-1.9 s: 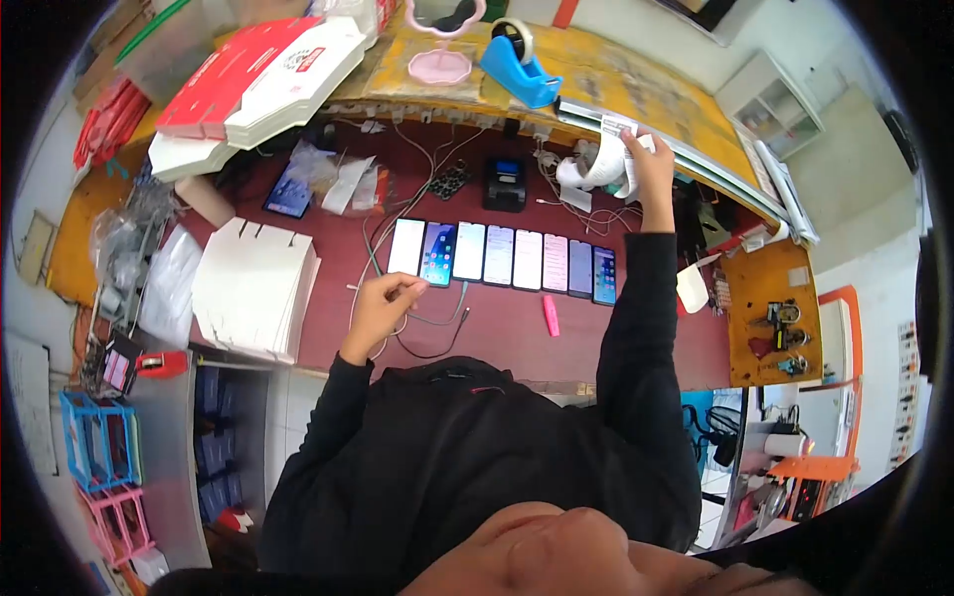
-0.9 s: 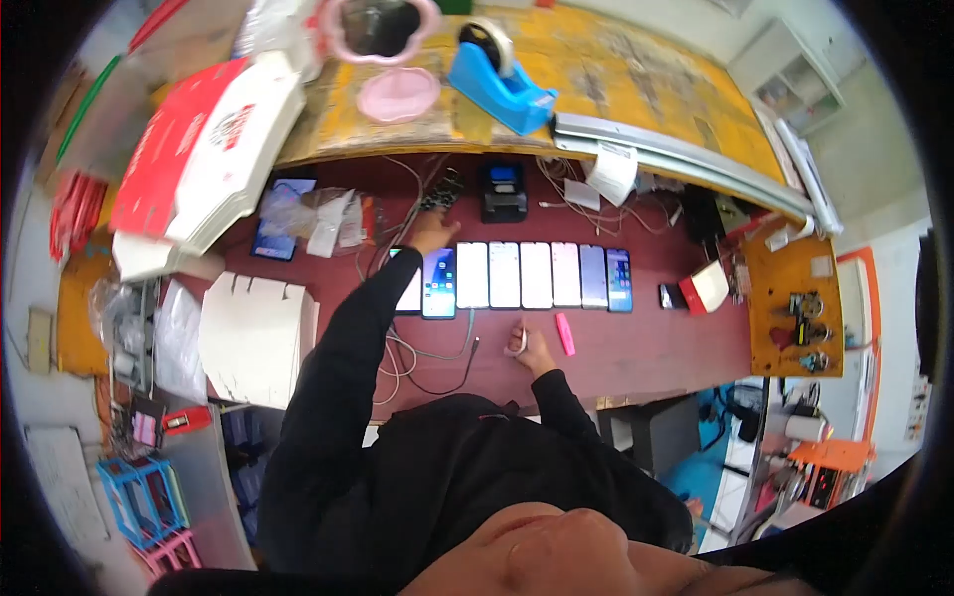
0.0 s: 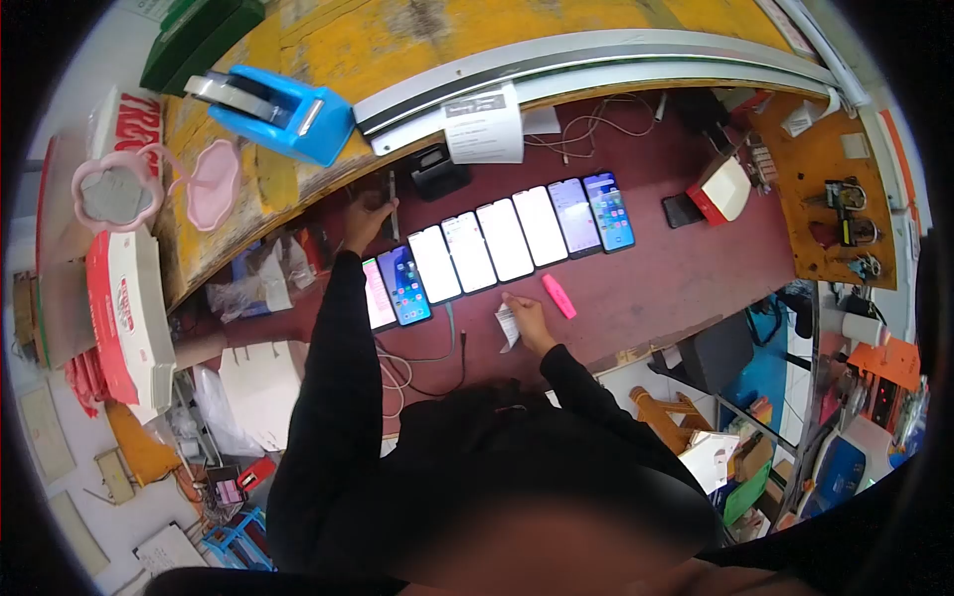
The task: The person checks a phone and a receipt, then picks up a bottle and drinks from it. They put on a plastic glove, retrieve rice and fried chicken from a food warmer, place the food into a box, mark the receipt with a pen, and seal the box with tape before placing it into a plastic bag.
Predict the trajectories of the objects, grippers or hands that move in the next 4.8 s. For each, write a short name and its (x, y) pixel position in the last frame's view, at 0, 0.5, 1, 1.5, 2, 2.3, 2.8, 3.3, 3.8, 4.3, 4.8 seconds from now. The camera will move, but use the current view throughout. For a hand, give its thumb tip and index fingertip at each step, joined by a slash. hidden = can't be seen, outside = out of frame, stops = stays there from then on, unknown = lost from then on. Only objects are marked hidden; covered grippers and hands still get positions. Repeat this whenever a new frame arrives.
phone with black patterned case: (394, 206) (405, 225) (419, 232) (418, 231) (419, 243) (427, 265) (430, 273) stops
left hand: (395, 202)/(385, 195) (389, 232)/(418, 201) (409, 236)/(432, 212) (423, 260)/(431, 212) (413, 246)/(428, 221) (398, 240)/(439, 228) (390, 239)/(439, 225) (407, 246)/(450, 230) (409, 251)/(450, 234) (411, 247)/(450, 234) (415, 262)/(445, 238)

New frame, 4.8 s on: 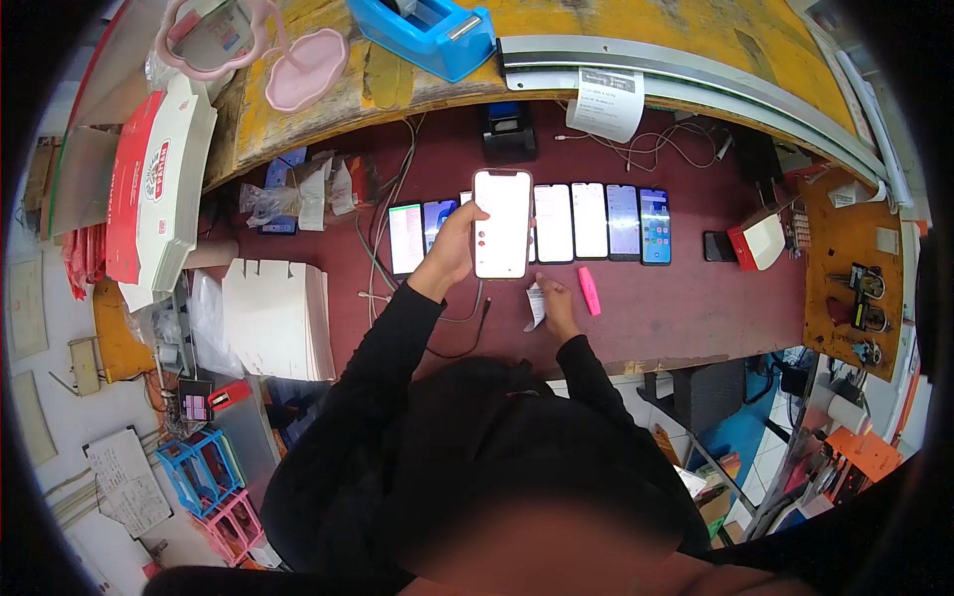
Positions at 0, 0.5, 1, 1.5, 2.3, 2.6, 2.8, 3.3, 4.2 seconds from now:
phone with black patterned case: (501, 225) (505, 223) (502, 226) (497, 226) (522, 214) stops
left hand: (485, 210)/(515, 198) (494, 213)/(520, 196) (459, 174)/(520, 190) (473, 179)/(517, 187) (497, 248)/(517, 193) (505, 283)/(516, 195) (502, 282)/(513, 196) (500, 283)/(513, 193) (508, 287)/(511, 191)

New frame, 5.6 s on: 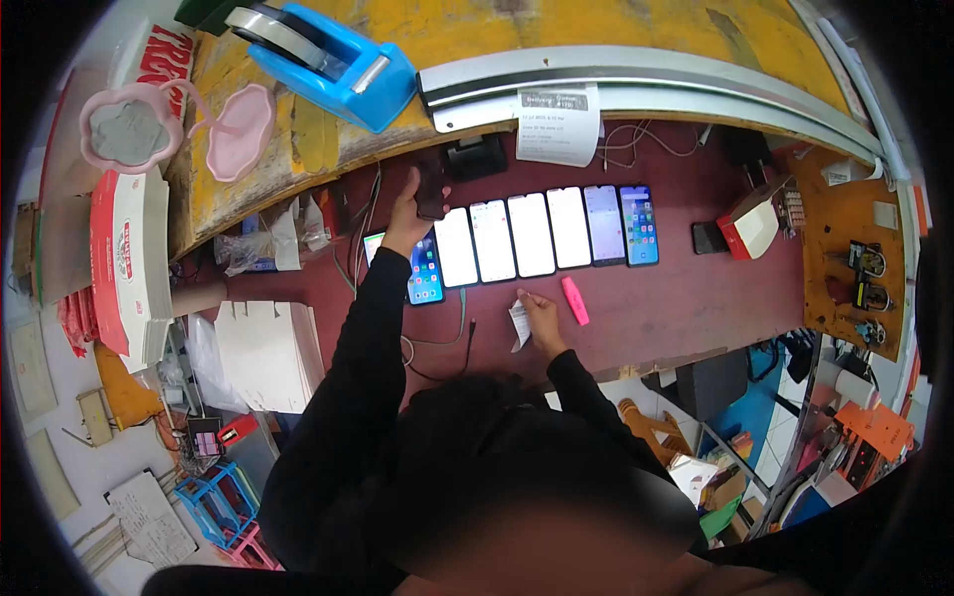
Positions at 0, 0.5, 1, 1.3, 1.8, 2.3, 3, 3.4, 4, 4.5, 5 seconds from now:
phone with black patterned case: (429, 188) (404, 157) (405, 175) stops
pink water bottle: (201, 296) (201, 296) (201, 296) (190, 289) (199, 320) (229, 436) (231, 467) (226, 471) (215, 471) (203, 468) (182, 455)
short white receipt: (519, 325) (519, 323) (532, 307) (481, 326) (383, 377) hidden hidden hidden hidden hidden hidden
left hand: (409, 170)/(432, 163) (432, 166)/(411, 148) (205, 342)/(202, 346) (146, 318)/(124, 327) (159, 371)/(143, 369) (179, 530)/(165, 519) (194, 567)/(189, 557) (193, 567)/(191, 557) (190, 562)/(186, 554) (183, 561)/(182, 546) (168, 547)/(166, 534)
right hand: (521, 292)/(516, 305) (519, 292)/(517, 303) (531, 285)/(524, 287) (482, 304)/(478, 304) (379, 356)/(381, 357) (319, 355)/(323, 360) (345, 360)/(344, 367) (343, 368)/(343, 377) (350, 367)/(349, 375) (357, 352)/(356, 347) (338, 349)/(339, 345)

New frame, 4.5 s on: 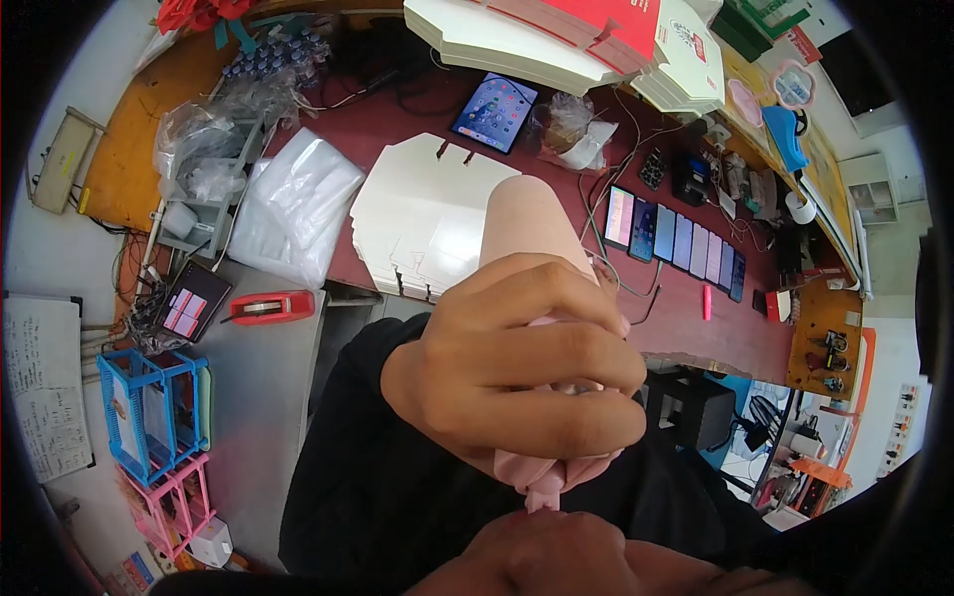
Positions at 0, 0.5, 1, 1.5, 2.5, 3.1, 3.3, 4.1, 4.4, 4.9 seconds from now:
pink water bottle: (534, 265) (537, 198) (530, 157) (352, 94) (377, 90) stops
short white receipt: hidden hidden hidden (585, 267) (585, 229) (580, 217) (560, 207) (459, 229) stops
pink highlighter pen: (707, 302) (707, 302) (707, 302) (707, 302) (707, 302) (707, 302) (707, 302) (705, 307) (690, 284) (479, 215)
left hand: (608, 499)/(616, 419) (628, 425)/(632, 350) (616, 268)/(614, 237) (346, 78)/(305, 52) (370, 54)/(357, 41) (381, 66)/(352, 65) (522, 201)/(526, 172) (464, 248)/(454, 216) (463, 245)/(450, 215) (463, 245)/(441, 214)
right hand: (590, 266)/(586, 261) (599, 250)/(590, 249) (592, 255)/(585, 255) (598, 260)/(594, 246) (582, 254)/(600, 221) (576, 246)/(596, 208) (560, 241)/(575, 196) (699, 295)/(706, 292) (689, 276)/(690, 279) (469, 216)/(477, 208)

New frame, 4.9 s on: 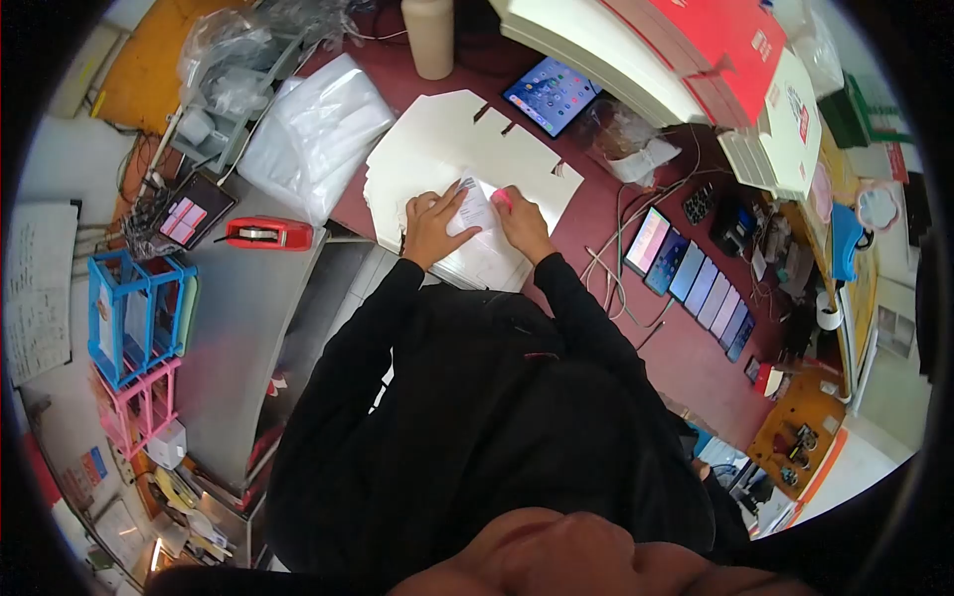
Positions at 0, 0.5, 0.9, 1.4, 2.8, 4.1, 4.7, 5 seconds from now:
short white receipt: (473, 206) (455, 202) (462, 204) (466, 215) (466, 210) (481, 221) (482, 222) (492, 144)
pink highlighter pen: (504, 200) (488, 218) (500, 217) (476, 201) stops
left hand: (476, 228)/(463, 189) (475, 228)/(461, 192) (475, 229)/(463, 192) (477, 234)/(472, 196) (479, 225)/(466, 192) (491, 234)/(479, 208) (494, 240)/(471, 205) (512, 170)/(476, 128)
right hand: (492, 200)/(503, 191) (476, 219)/(481, 211) (488, 219)/(493, 212) (478, 220)/(486, 189) (620, 388)/(613, 383) (584, 488)/(583, 485) (531, 441)/(529, 442) (531, 407)/(526, 411)

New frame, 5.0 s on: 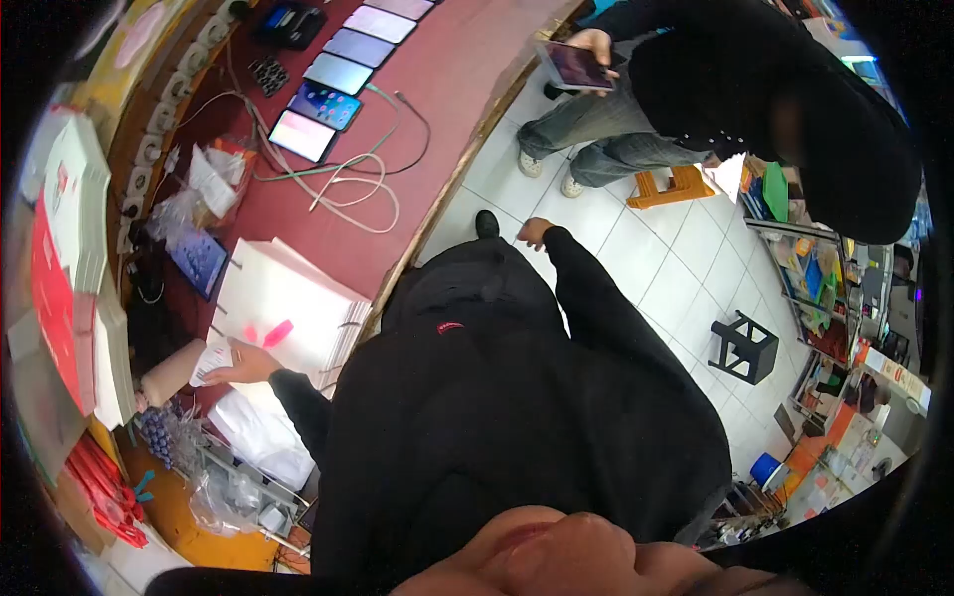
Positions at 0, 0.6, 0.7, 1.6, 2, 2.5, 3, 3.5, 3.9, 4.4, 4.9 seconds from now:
short white receipt: (212, 361) (218, 370) (215, 375) (210, 330) (215, 324) (211, 353) (327, 233) (406, 204) (429, 215) (468, 219) (562, 300)
left hand: (228, 335)/(204, 376) (242, 357)/(217, 373) (244, 359)/(216, 375) (249, 340)/(214, 338) (254, 338)/(220, 331) (252, 336)/(214, 349) (374, 261)/(329, 239) (446, 234)/(408, 209) (468, 241)/(428, 218) (480, 245)/(473, 216) (572, 343)/(592, 326)
right hand: (515, 238)/(523, 241) (286, 342)/(265, 332) (287, 343)/(268, 335) (281, 326)/(268, 322) (276, 331)/(264, 328) (292, 315)/(283, 309) (581, 232)/(590, 238) (623, 188)/(629, 204) (634, 205)/(634, 214) (570, 300)/(570, 304) (524, 402)/(523, 402)

